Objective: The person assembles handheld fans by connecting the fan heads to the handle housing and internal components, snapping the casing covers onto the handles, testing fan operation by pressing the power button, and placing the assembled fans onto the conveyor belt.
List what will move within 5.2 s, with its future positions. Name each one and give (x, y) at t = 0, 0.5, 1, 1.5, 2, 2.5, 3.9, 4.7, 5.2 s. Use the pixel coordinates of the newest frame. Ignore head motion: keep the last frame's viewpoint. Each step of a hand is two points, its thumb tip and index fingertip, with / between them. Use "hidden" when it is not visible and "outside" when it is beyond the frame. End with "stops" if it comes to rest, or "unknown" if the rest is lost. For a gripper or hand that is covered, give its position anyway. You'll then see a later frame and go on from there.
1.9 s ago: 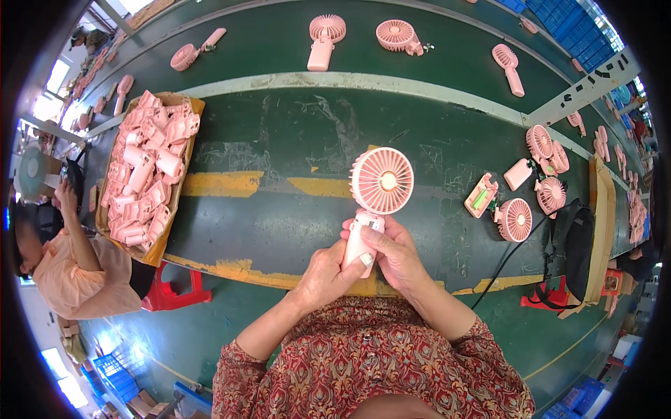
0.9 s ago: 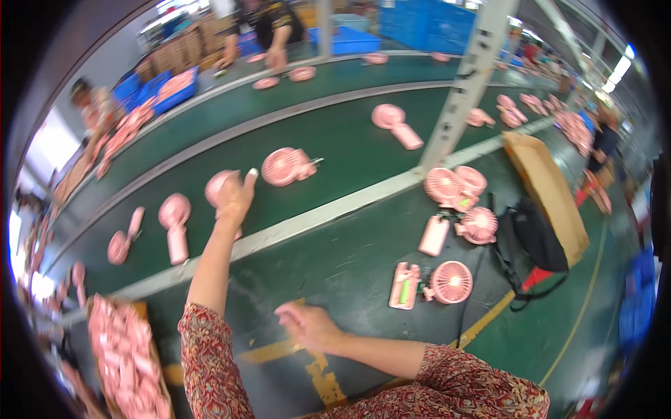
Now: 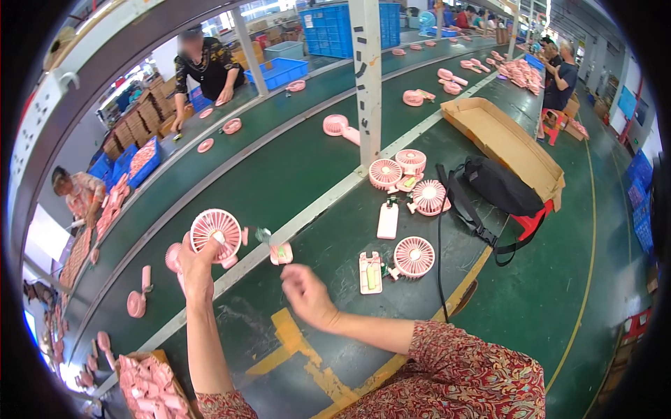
round pink fan head: (215, 235) (225, 341) (226, 357) (252, 358) (266, 356) (271, 348) stops
pink handle housing with battery: (280, 252) (300, 383) (315, 385) (340, 379) (348, 366) (348, 366) (348, 366) (348, 366) (334, 369)
black bag with straps: (501, 186) (501, 186) (501, 186) (501, 186) (501, 186) (497, 183) (487, 190) (487, 191) (481, 198)
left hand: (217, 236)/(208, 227) (218, 340)/(217, 317) (217, 358)/(219, 343) (240, 359)/(246, 348) (259, 356)/(261, 344) (264, 346)/(263, 336) (258, 339)/(254, 333) (262, 340)/(257, 333) (266, 341)/(259, 335)
right hand: (287, 283)/(288, 272) (284, 355)/(276, 371) (299, 391)/(304, 387) (320, 383)/(329, 383) (391, 315)/(388, 303) (525, 201)/(525, 214) (462, 212)/(467, 212) (501, 238)/(505, 227) (331, 362)/(327, 339)

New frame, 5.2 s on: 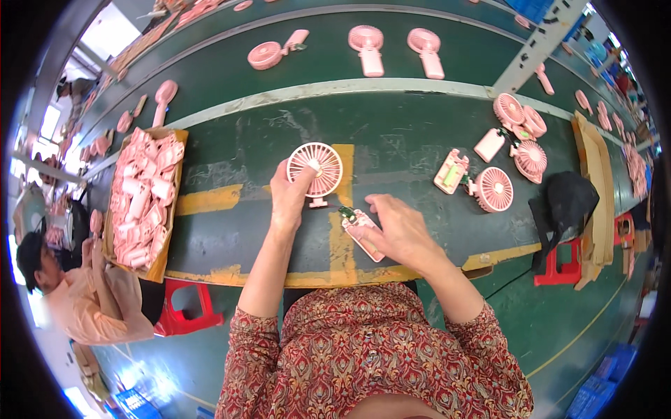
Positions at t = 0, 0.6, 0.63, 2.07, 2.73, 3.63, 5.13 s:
round pink fan head: (315, 170) (295, 193) (302, 199) (334, 185) stops
pink handle housing with battery: (365, 235) (371, 236) (370, 237) (357, 245) (354, 236) stops
left hand: (314, 165)/(307, 158) (288, 187)/(293, 172) (294, 194)/(298, 175) (345, 227)/(344, 226) (334, 226)/(335, 218) (334, 227)/(333, 219) (338, 241)/(347, 217)
right hand: (363, 227)/(374, 202) (365, 206)/(355, 227) (365, 203)/(354, 227) (349, 222)/(342, 226) (362, 206)/(343, 218) (357, 212)/(342, 218) (349, 228)/(340, 220)

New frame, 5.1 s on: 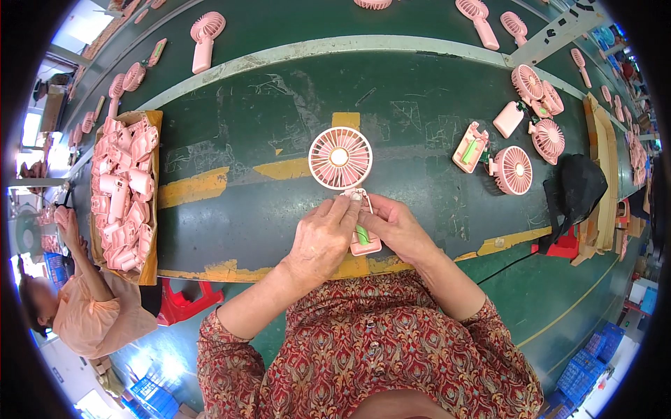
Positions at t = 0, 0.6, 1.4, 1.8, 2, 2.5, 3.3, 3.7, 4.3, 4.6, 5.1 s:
round pink fan head: (340, 158) (339, 164) (334, 169) (344, 154) (342, 158) (348, 154) (353, 150) (346, 152) (358, 152) (373, 153) (316, 16)
pink handle housing with battery: (363, 230) (363, 241) (346, 244) (352, 227) (349, 233) (353, 226) (366, 219) (355, 218) (347, 227) (351, 224) (278, 58)
pink handle cover: hidden hidden (130, 156) (184, 149) (293, 218) (299, 215) (358, 217) (351, 216) (344, 226) (348, 224) (279, 58)
left hand: (346, 228)/(355, 201) (345, 221)/(359, 192) (162, 158)/(147, 134) (189, 136)/(184, 124) (302, 213)/(292, 185) (303, 233)/(278, 218) (352, 242)/(321, 206) (353, 245)/(323, 208) (358, 237)/(349, 234) (364, 241)/(352, 232) (291, 94)/(282, 83)
right hand: (358, 214)/(346, 202) (360, 199)/(347, 202) (370, 197)/(356, 196) (360, 193)/(347, 193) (356, 195)/(343, 195) (360, 190)/(344, 190) (358, 224)/(336, 190) (350, 225)/(333, 193) (362, 207)/(346, 189) (364, 209)/(353, 189) (329, 160)/(324, 148)

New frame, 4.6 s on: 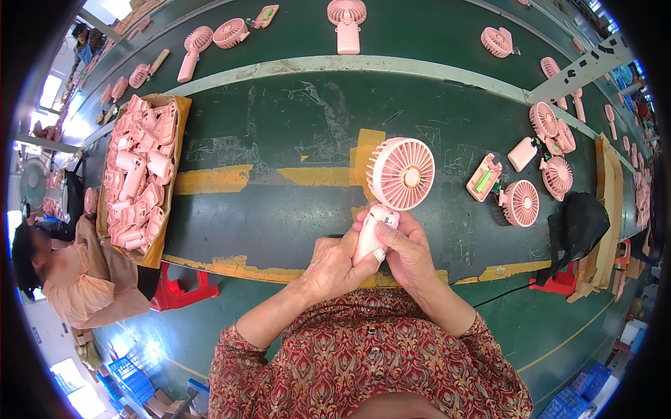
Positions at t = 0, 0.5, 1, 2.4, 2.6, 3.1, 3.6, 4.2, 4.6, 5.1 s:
round pink fan head: (402, 173) (369, 32) outside stops
pink handle housing with battery: (374, 236) (331, 73) (350, 26) stops
pink handle cover: (372, 235) (332, 73) (350, 26) stops
round pink fan head: (230, 34) (230, 34) (230, 34) (304, 144) (298, 165) (324, 185) (317, 184) (335, 191) (337, 188) (347, 178)
pink handle housing with battery: (266, 16) (266, 16) (266, 16) (350, 257) (372, 254) (373, 254) (381, 245) (371, 264) (368, 259) (369, 253)
left hand: (374, 254)/(364, 245) (325, 105)/(317, 92) (297, 19)/(276, 13) (290, 147)/(310, 132) (277, 167)/(305, 147) (319, 187)/(323, 167) (310, 187)/(315, 169) (326, 194)/(332, 177) (332, 192)/(333, 179) (342, 193)/(322, 173)
right hand: (381, 224)/(372, 204) (351, 173)/(347, 161) (348, 180)/(341, 174) (343, 238)/(336, 236) (370, 226)/(355, 227) (356, 226)/(344, 224) (377, 211)/(362, 215) (360, 235)/(348, 237) (361, 231)/(347, 229) (368, 218)/(356, 221)

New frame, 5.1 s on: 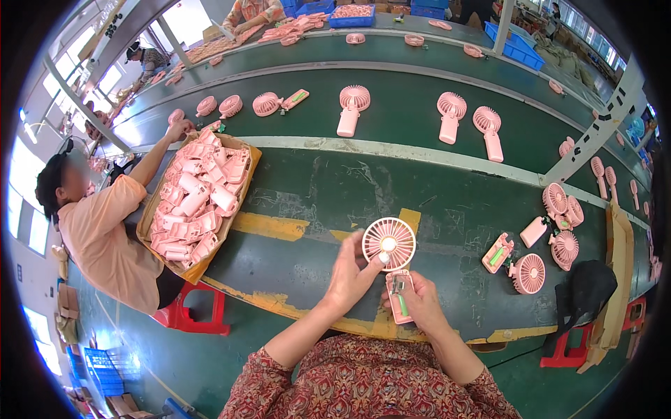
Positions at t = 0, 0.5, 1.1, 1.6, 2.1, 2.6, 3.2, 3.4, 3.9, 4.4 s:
left hand: (384, 253)/(370, 237) (399, 279)/(404, 279) (396, 288)/(401, 270) (392, 284)/(394, 271) (392, 278)/(392, 270) (386, 276)/(387, 271) (382, 275)/(380, 274) stops
right hand: (400, 278)/(389, 280) (402, 270)/(392, 274) (399, 273)/(392, 273) (400, 269)/(391, 272) (402, 270)/(393, 271) (402, 271)/(390, 273) (402, 273)/(389, 271) (413, 263)/(393, 267) (408, 265)/(390, 268) (401, 271)/(387, 272)

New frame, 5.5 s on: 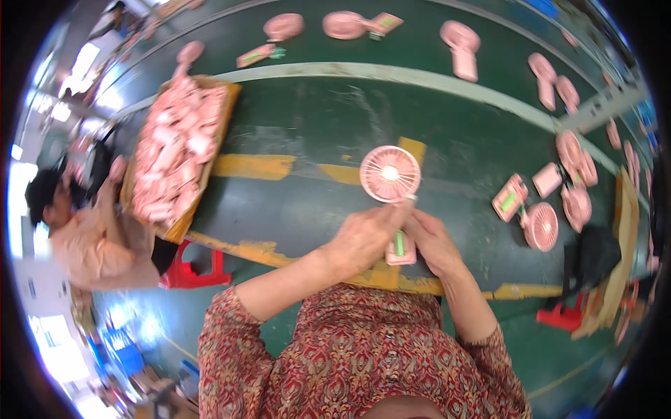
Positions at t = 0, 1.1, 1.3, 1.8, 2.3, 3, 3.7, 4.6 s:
round pink fan head: (390, 173) (398, 173) (401, 172) (401, 172) (399, 173) (395, 176) (397, 177) (435, 180)
pink handle housing with battery: (399, 243) (399, 236) (397, 236) (393, 235) (392, 234) (388, 236) (387, 237) (403, 239)
pink handle cover: hidden (298, 159) (348, 195) (346, 206) (386, 231) (385, 234) (384, 234) (401, 238)
left hand: (388, 234)/(407, 202) (290, 163)/(295, 159) (344, 203)/(348, 196) (342, 228)/(328, 205) (387, 254)/(371, 214) (390, 257)/(373, 219) (389, 261)/(375, 221) (401, 254)/(391, 247)
right hand: (405, 215)/(390, 211) (407, 213)/(392, 212) (407, 214)/(391, 212) (403, 215)/(388, 213) (398, 225)/(387, 208) (395, 238)/(384, 208) (393, 227)/(384, 211) (414, 227)/(405, 205)

